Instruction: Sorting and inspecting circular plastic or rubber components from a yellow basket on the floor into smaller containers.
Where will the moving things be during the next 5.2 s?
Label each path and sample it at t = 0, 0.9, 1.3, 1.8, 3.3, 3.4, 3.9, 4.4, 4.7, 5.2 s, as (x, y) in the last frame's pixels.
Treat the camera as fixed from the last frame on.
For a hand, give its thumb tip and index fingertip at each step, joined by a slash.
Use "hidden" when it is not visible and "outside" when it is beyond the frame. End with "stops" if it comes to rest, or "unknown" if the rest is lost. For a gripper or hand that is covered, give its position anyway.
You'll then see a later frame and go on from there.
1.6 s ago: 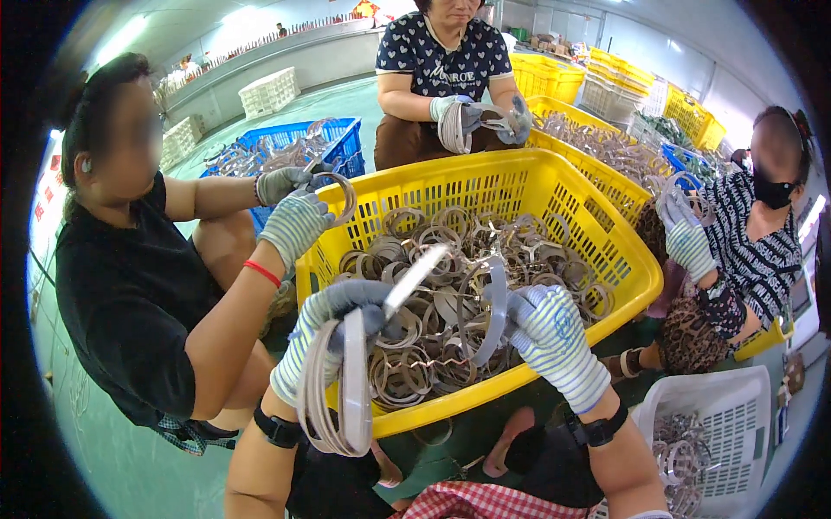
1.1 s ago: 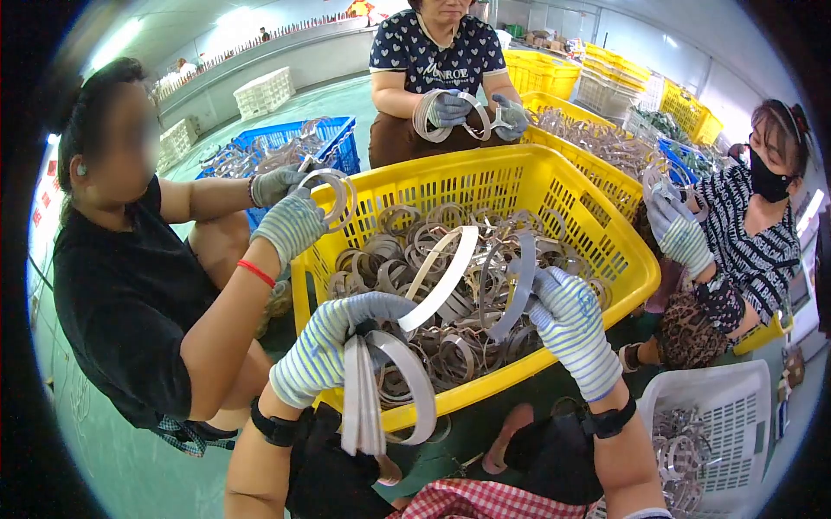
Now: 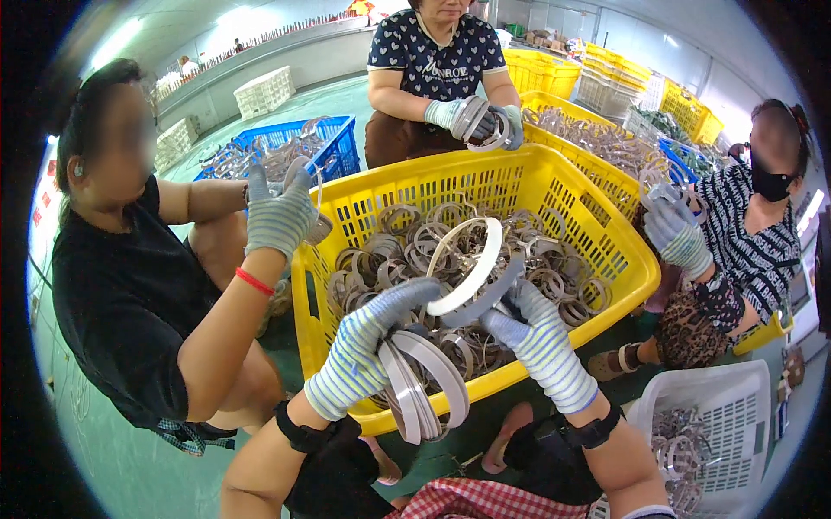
bunch of beige rings: (422, 384) (419, 379) (412, 376) (412, 372) (415, 363) (417, 365) (414, 384) (374, 378) (307, 352) (326, 370)
metal rack with gray ring: (486, 292) (478, 293) (475, 300) (470, 298) (509, 298) (510, 311) (516, 303) (546, 280) (494, 316) (481, 309)
cream-white ring: (465, 266) (461, 268) (449, 279) (453, 269) (508, 256) (518, 268) (526, 267) (559, 242) (451, 300) (443, 296)
beige ring: hidden hidden hidden hidden hidden hidden (457, 355) (428, 271) (381, 255) (408, 266)
left hand: (419, 344)/(425, 285) (418, 341)/(422, 281) (409, 335)/(413, 291) (414, 327)/(414, 285) (404, 324)/(404, 274) (408, 329)/(409, 282) (413, 340)/(438, 308) (390, 325)/(393, 309) (335, 265)/(347, 270) (368, 290)/(377, 289)
right hand: (490, 303)/(487, 293) (502, 299)/(492, 320) (484, 315)/(476, 321) (496, 311)/(461, 342) (486, 323)/(473, 317) (478, 333)/(466, 320) (495, 317)/(472, 309) (511, 296)/(503, 296) (485, 336)/(482, 308) (485, 330)/(487, 311)

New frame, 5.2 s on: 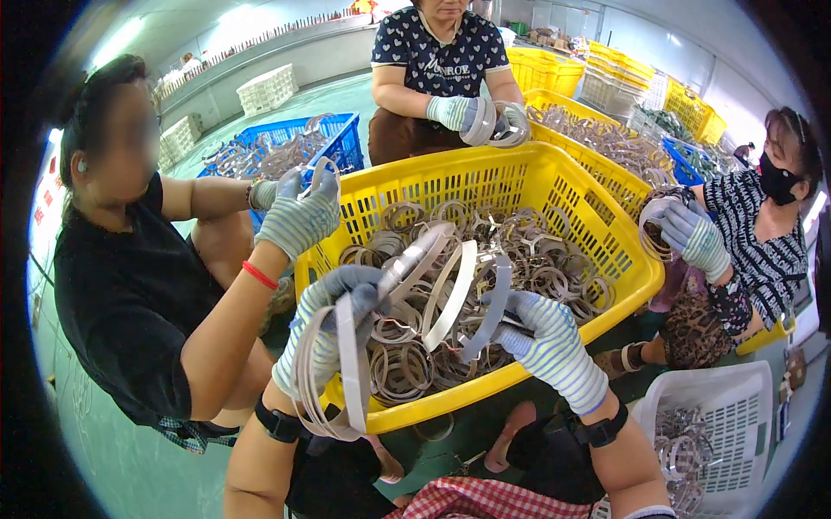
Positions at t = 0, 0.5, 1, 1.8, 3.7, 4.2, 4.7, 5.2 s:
bunch of beige rings: (331, 370) (322, 373) (320, 378) (368, 384) (328, 301) (353, 312) (361, 321) (381, 314)
metal rack with gray ring: (488, 309) (484, 313) (489, 313) (504, 295) (759, 335) (634, 463) hidden hidden
cream-white ring: (449, 295) (444, 304) (449, 303) (467, 278) (778, 288) (641, 455) hidden hidden
beige ring: (415, 265) (399, 257) (411, 270) (431, 259) (792, 249) (647, 448) hidden hidden
left hand: (374, 289)/(383, 288) (361, 289)/(375, 288) (365, 296)/(378, 292) (398, 315)/(406, 284) (718, 196)/(700, 121) (390, 299)/(394, 274) (385, 299)/(394, 275) (361, 268)/(390, 268)
right hand: (491, 330)/(493, 310) (497, 333)/(498, 304) (498, 333)/(500, 307) (510, 318)/(512, 295) (771, 381)/(766, 365) (707, 482)/(707, 479) (759, 457)/(758, 454) (615, 240)/(587, 230)

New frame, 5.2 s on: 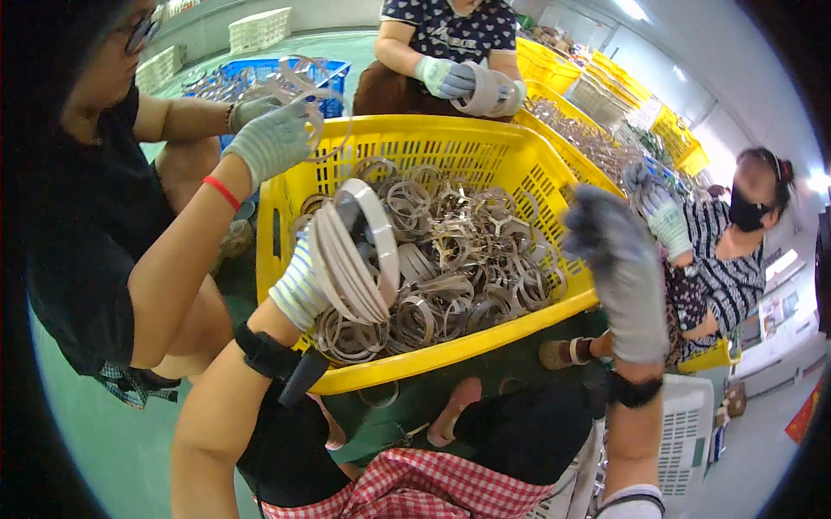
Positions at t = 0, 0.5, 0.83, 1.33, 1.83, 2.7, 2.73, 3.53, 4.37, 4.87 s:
bunch of beige rings: (353, 254) (353, 238) (357, 241) (353, 237) (346, 247) (373, 309) (377, 310) (382, 299) (352, 312) (258, 292)
metal wire-pronged rack: hidden hidden hidden (400, 209) (430, 216) (461, 220) (476, 216) (454, 231) (499, 219) (446, 255)
beige ring: hidden hidden hidden hidden hidden hidden hidden (405, 273) (408, 202) (357, 189)
left hand: (341, 201)/(370, 207) (330, 185)/(360, 189) (332, 211)/(347, 199) (327, 204)/(343, 203) (331, 210)/(351, 207) (414, 257)/(433, 225) (410, 254)/(429, 225) (385, 250)/(397, 225) (366, 255)/(375, 241) (311, 196)/(329, 214)
right hand: (612, 216)/(583, 204) (388, 269)/(391, 268) (344, 269)/(345, 273) (439, 207)/(423, 217) (424, 249)/(413, 253) (455, 210)/(433, 213) (459, 208)/(443, 210) (435, 241)/(415, 256) (474, 216)/(460, 221) (450, 273)/(440, 245)

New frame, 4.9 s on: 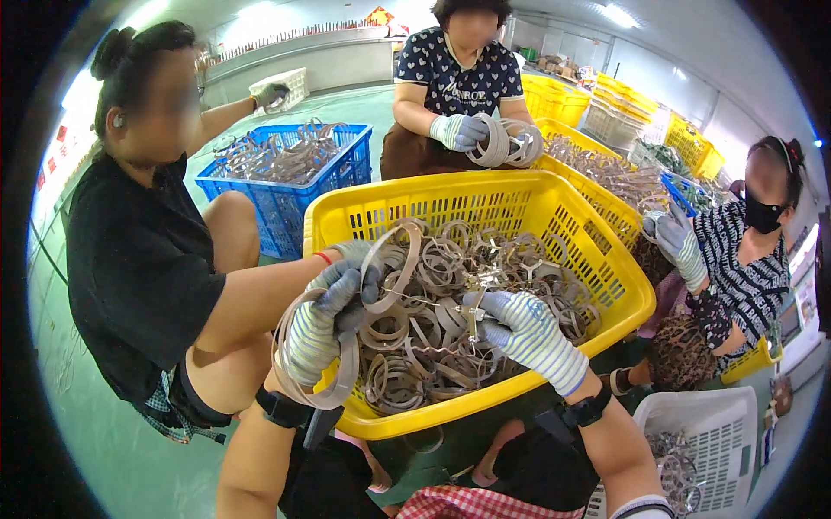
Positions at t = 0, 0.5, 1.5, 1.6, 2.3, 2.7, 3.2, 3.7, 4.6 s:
bunch of beige rings: (316, 353) (340, 380) (395, 368) (401, 372) (421, 381) (412, 370) (409, 359) (397, 357) (408, 361)
metal wire-pronged rack: (475, 311) (487, 305) (471, 315) (471, 315) (473, 292) (470, 296) (476, 284) (452, 307) (484, 301)
beige ring: (392, 266) (420, 272) (434, 259) (436, 257) (461, 271) (451, 276) (464, 260) (446, 285) (480, 283)
left hand: (355, 274)/(371, 287) (394, 313)/(406, 302) (403, 299)/(412, 267) (406, 298)/(416, 268) (428, 324)/(436, 288) (432, 332)/(409, 267) (419, 313)/(396, 250) (403, 320)/(400, 267) (416, 312)/(414, 296)
right hand: (480, 327)/(469, 304) (497, 314)/(493, 292) (488, 311)/(470, 336) (489, 309)/(470, 335) (478, 301)/(477, 303) (473, 309)/(461, 323) (478, 301)/(461, 308) (470, 308)/(444, 326) (472, 317)/(454, 316)

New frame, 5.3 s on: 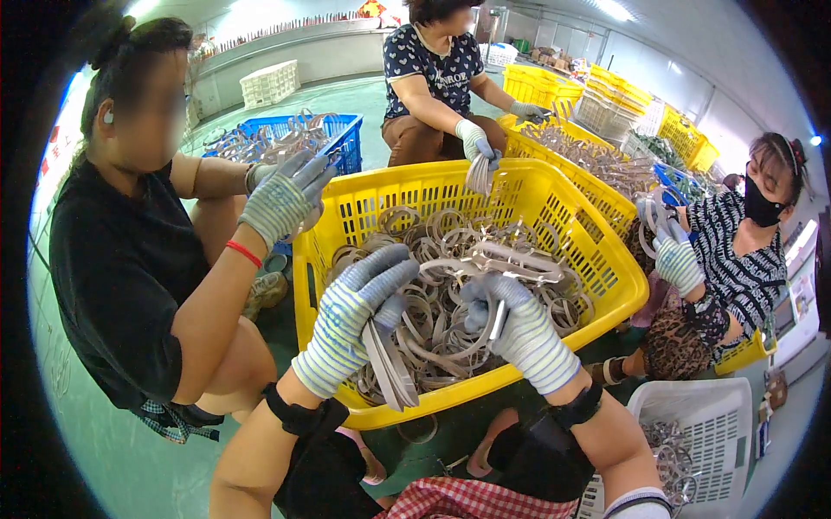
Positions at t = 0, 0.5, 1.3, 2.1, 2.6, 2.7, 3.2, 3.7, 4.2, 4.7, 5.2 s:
bunch of beige rings: (390, 366) (369, 363) (301, 348) (359, 375) (347, 355) (363, 363) (397, 381) (375, 361) (390, 367) (390, 366) (397, 365)
metal wire-pronged rack: (508, 276) (515, 285) (476, 304) (498, 283) (474, 300) (472, 307) (467, 294) (460, 306) (459, 298) (470, 291) (468, 291)
beige ring: (517, 261) (519, 276) (465, 304) (495, 275) (470, 293) (467, 300) (463, 286) (455, 301) (454, 289) (466, 282) (462, 284)
beige ring: (448, 309) (417, 264) (395, 277) (430, 265) (440, 251) (433, 258) (436, 261) (428, 266) (435, 264) (445, 252) (448, 256)
left hand: (399, 301)/(411, 266) (390, 305)/(391, 292) (351, 272)/(366, 272) (397, 329)/(404, 293) (364, 284)/(367, 245) (377, 297)/(387, 259) (409, 326)/(421, 297) (380, 294)/(387, 254) (402, 313)/(407, 278) (408, 310)/(406, 259) (408, 310)/(411, 269)
right hand: (493, 278)/(478, 280) (489, 293)/(484, 290) (486, 318)/(477, 296) (504, 293)/(502, 268) (478, 313)/(466, 319) (480, 313)/(466, 334) (469, 305)/(461, 301) (477, 310)/(452, 336) (484, 291)/(466, 320) (475, 297)/(463, 310) (470, 302)/(459, 298)

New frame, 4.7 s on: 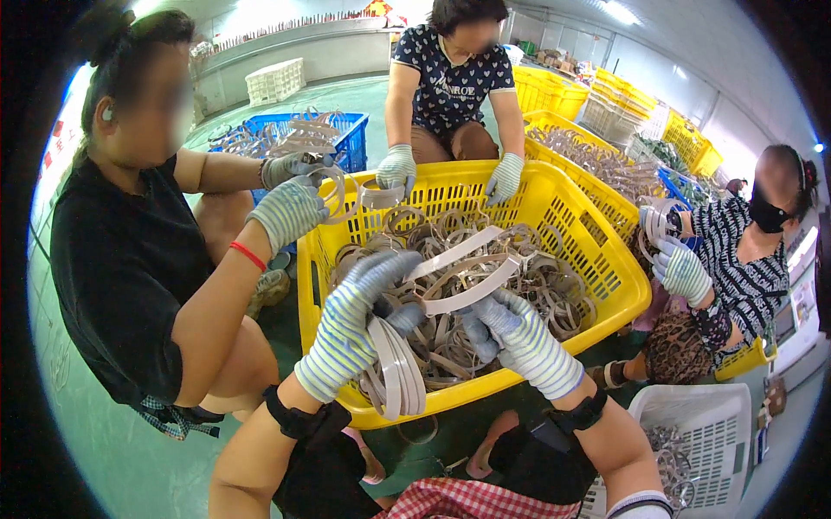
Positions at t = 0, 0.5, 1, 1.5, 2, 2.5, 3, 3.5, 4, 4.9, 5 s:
bunch of beige rings: (395, 367) (402, 366) (383, 354) (411, 363) (390, 358) (372, 360) (407, 378) (405, 388) (408, 405) (327, 341) (333, 348)
metal wire-pronged rack: (475, 293) (473, 293) (474, 281) (460, 291) (437, 286) (481, 260) (458, 328) (513, 303) (548, 288) (469, 306) (472, 302)
beige ring: (471, 284) (468, 285) (469, 272) (455, 287) (433, 281) (475, 252) (453, 328) (515, 289) (555, 277) (461, 294) (463, 291)
beige ring: (452, 253) (454, 258) (448, 255) (434, 272) (416, 262) (455, 219) (435, 290) (519, 251) (569, 249) (430, 285) (432, 279)
beige ring: hidden hidden hidden hidden hidden hidden hidden (456, 370) (468, 329) (387, 255) (394, 259)
left hand: (413, 311)/(412, 259) (413, 311)/(417, 270) (391, 288)/(378, 263) (417, 311)/(415, 269) (381, 293)/(395, 276) (375, 289)/(381, 256) (416, 331)/(426, 306) (425, 351)/(439, 327) (426, 369)/(437, 357) (341, 258)/(361, 268) (353, 262)/(368, 272)
right hand: (480, 299)/(468, 311) (475, 304)/(464, 299) (475, 303)/(479, 273) (474, 324)/(462, 298) (459, 316)/(438, 286) (481, 283)/(487, 262) (422, 357)/(409, 319) (482, 322)/(461, 325) (524, 285)/(501, 300) (480, 318)/(481, 295) (481, 315)/(481, 294)

